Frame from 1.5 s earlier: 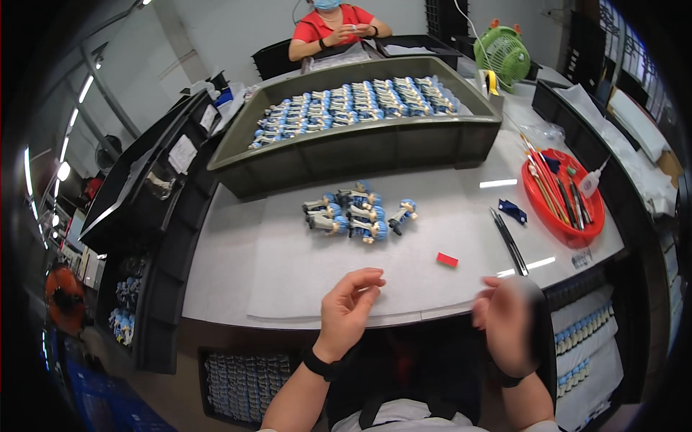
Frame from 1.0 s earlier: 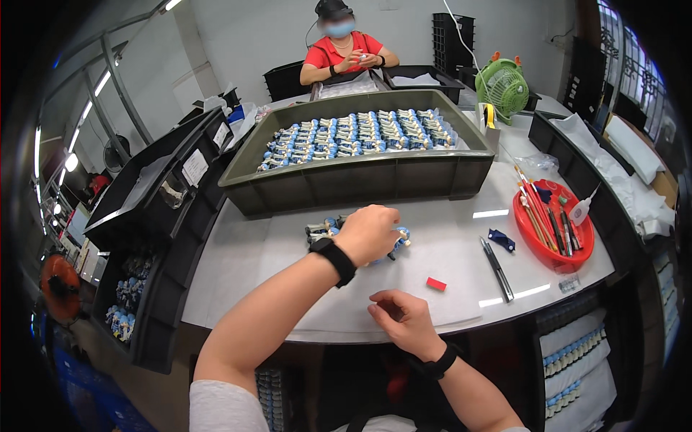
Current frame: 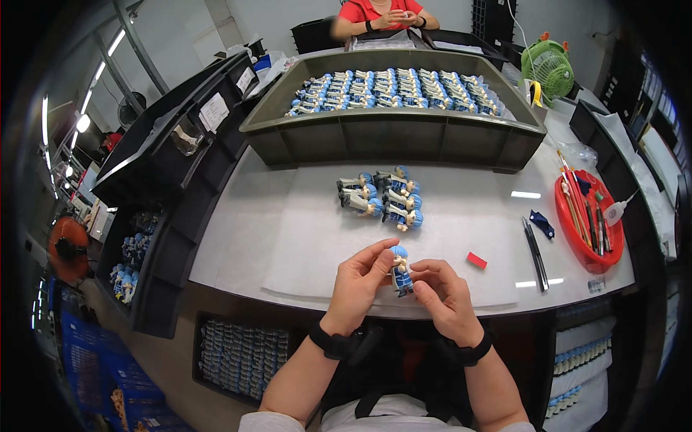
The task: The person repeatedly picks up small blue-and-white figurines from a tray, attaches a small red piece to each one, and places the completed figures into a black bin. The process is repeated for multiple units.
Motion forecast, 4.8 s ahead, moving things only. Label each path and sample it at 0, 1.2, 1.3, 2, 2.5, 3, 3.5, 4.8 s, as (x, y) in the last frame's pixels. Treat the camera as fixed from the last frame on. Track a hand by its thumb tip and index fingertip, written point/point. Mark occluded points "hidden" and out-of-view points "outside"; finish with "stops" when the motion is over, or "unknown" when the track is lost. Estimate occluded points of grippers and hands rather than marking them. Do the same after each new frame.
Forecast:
blue-haired figurine: (401, 270) (401, 264) (401, 264) (404, 270) (404, 269) (586, 323) (570, 396) hidden
left hand: (391, 254)/(399, 242) (391, 263)/(391, 239) (390, 263)/(391, 239) (394, 271)/(393, 246) (382, 271)/(381, 258) (358, 253)/(363, 242) (359, 254)/(362, 242) (413, 223)/(420, 207)
right hand: (415, 287)/(413, 269) (407, 296)/(426, 256) (406, 296)/(426, 256) (435, 271)/(425, 255) (409, 281)/(410, 261) (591, 332)/(597, 326) (572, 397)/(575, 397) (406, 287)/(404, 276)

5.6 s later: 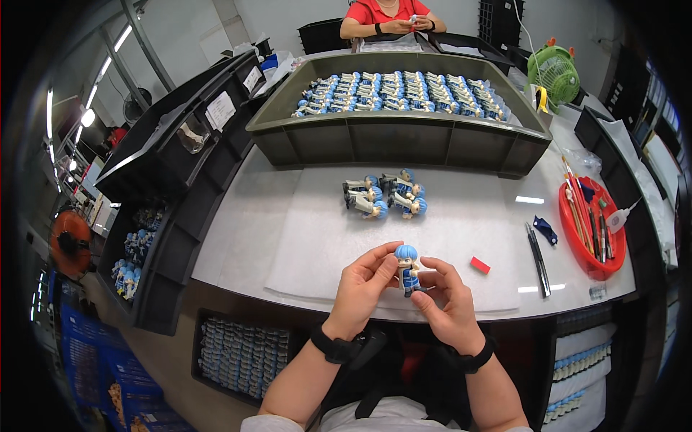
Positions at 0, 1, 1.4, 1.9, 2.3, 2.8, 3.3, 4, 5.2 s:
blue-haired figurine: (408, 270) (411, 270) (409, 270) (405, 267) (404, 273) (511, 284) (583, 402) hidden hidden
blue-haired figurine: (367, 206) (367, 206) (367, 206) (367, 206) (367, 206) (367, 206) (367, 206) (367, 206) (394, 223)
left hand: (392, 258)/(402, 245) (393, 270)/(396, 246) (394, 268)/(398, 246) (389, 260)/(396, 245) (393, 273)/(393, 247) (366, 256)/(372, 247) (363, 256)/(367, 245) (403, 276)/(409, 265) (392, 221)/(387, 213)
right hand: (410, 297)/(422, 261) (414, 293)/(431, 259) (411, 298)/(431, 261) (409, 301)/(427, 262) (422, 287)/(424, 263) (506, 295)/(516, 271) (581, 403)/(586, 402) (604, 374)/(608, 370) (412, 279)/(410, 265)

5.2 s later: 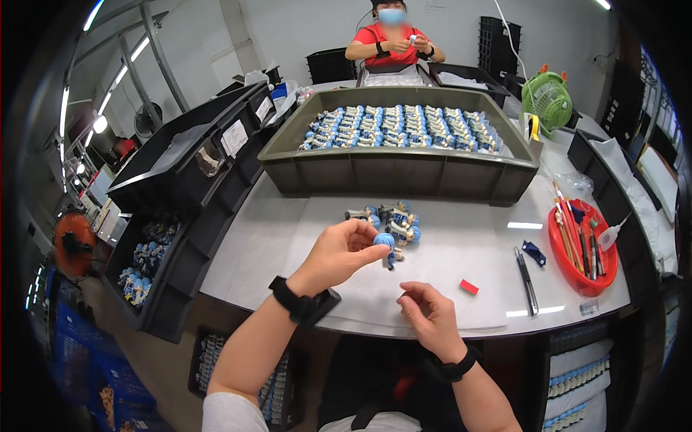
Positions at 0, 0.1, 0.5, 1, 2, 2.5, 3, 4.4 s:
blue-haired figurine: (387, 248) (385, 272) (396, 287) (395, 287) (393, 286) (392, 287) (392, 293) (583, 412)
left hand: (385, 247)/(382, 240) (369, 260)/(375, 257) (381, 276)/(391, 266) (380, 279)/(389, 267) (381, 282)/(385, 264) (379, 282)/(385, 266) (383, 292)/(384, 274) (354, 278)/(356, 266)
right hand: (404, 300)/(402, 288) (411, 295)/(404, 285) (409, 298)/(401, 283) (410, 300)/(407, 280) (398, 315)/(414, 277) (411, 302)/(412, 279) (421, 294)/(412, 280) (583, 415)/(587, 412)

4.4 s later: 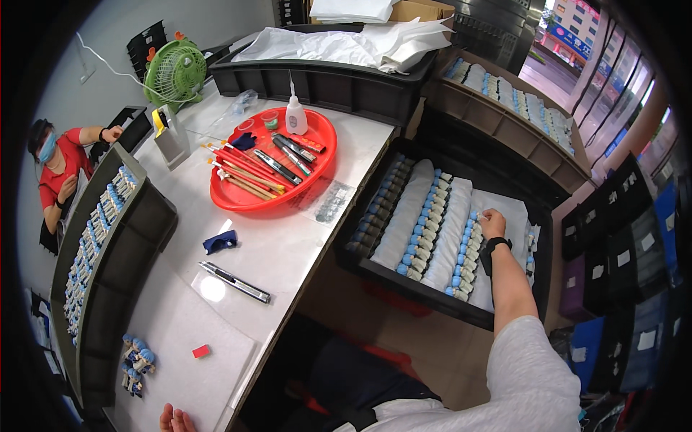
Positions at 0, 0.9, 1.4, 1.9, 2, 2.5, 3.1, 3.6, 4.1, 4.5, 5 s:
blue-haired figurine: (142, 361) (142, 361) (149, 352) (188, 418) (186, 412) (188, 408) (188, 406) (188, 402) (190, 404) stops
left hand: (173, 421)/(166, 410) (147, 396)/(141, 388) (159, 360)/(145, 349) (172, 423)/(171, 406) (172, 417)/(168, 400) (172, 417)/(167, 397) (182, 414)/(171, 397) (180, 414)/(168, 396) (179, 413)/(173, 395) (184, 417)/(172, 404) (186, 416)/(172, 404)
right hand: (484, 219)/(484, 213) (235, 383)/(220, 371) (202, 409)/(189, 399) (196, 415)/(183, 400) (200, 419)/(184, 402) (203, 414)/(183, 397) (208, 416)/(177, 396) (207, 416)/(180, 391) (209, 423)/(181, 392) stops

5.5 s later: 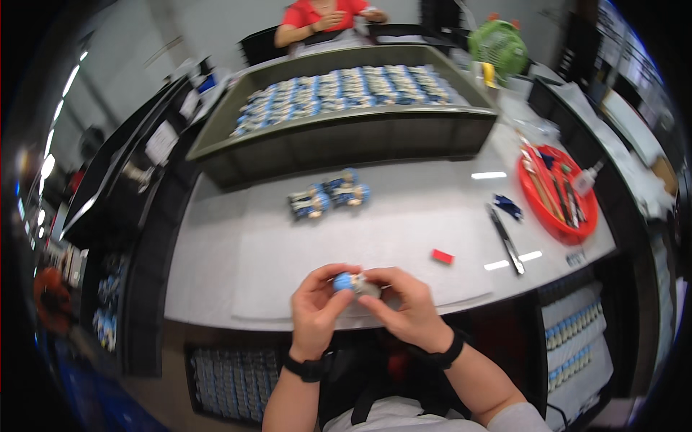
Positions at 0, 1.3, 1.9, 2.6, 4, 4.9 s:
blue-haired figurine: (356, 284) (590, 351) hidden hidden hidden hidden
blue-haired figurine: (310, 205) (310, 205) (310, 205) hidden (352, 270) (350, 271)
left hand: (349, 292)/(346, 266) (308, 271)/(304, 254) (350, 282)/(351, 271) (324, 204)/(319, 193) (332, 266)/(337, 244) (331, 268)/(338, 247)
right hand: (366, 299)/(367, 274) (588, 352)/(592, 347) (608, 302)/(610, 296) (359, 284)/(358, 267) (372, 283)/(365, 263) (371, 284)/(363, 265)

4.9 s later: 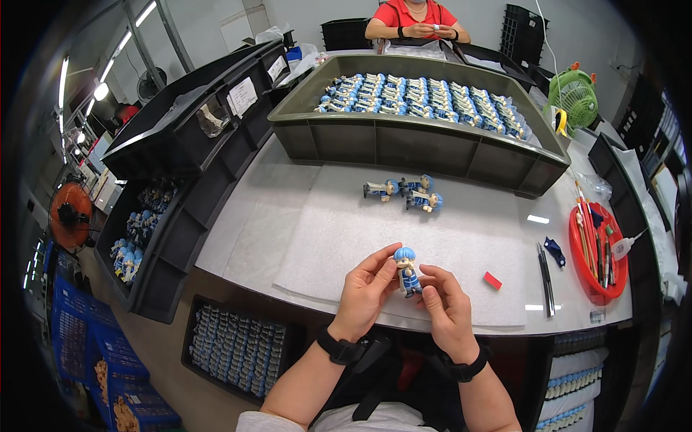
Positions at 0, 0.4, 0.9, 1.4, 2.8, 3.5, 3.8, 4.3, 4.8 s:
blue-haired figurine: (408, 271) (408, 271) (407, 272) (407, 271) (410, 272) (418, 281) (427, 294) stops
small red block: (492, 281) (492, 281) (492, 281) (492, 281) (492, 281) (492, 290) (492, 294) (469, 293) (440, 292)
right hand: (424, 288)/(421, 269) (425, 289)/(421, 268) (424, 289)/(422, 268) (426, 289)/(425, 267) (422, 290)/(431, 265) (486, 287)/(488, 261) (495, 301)/(493, 291) (456, 300)/(460, 285) (443, 306)/(447, 292)

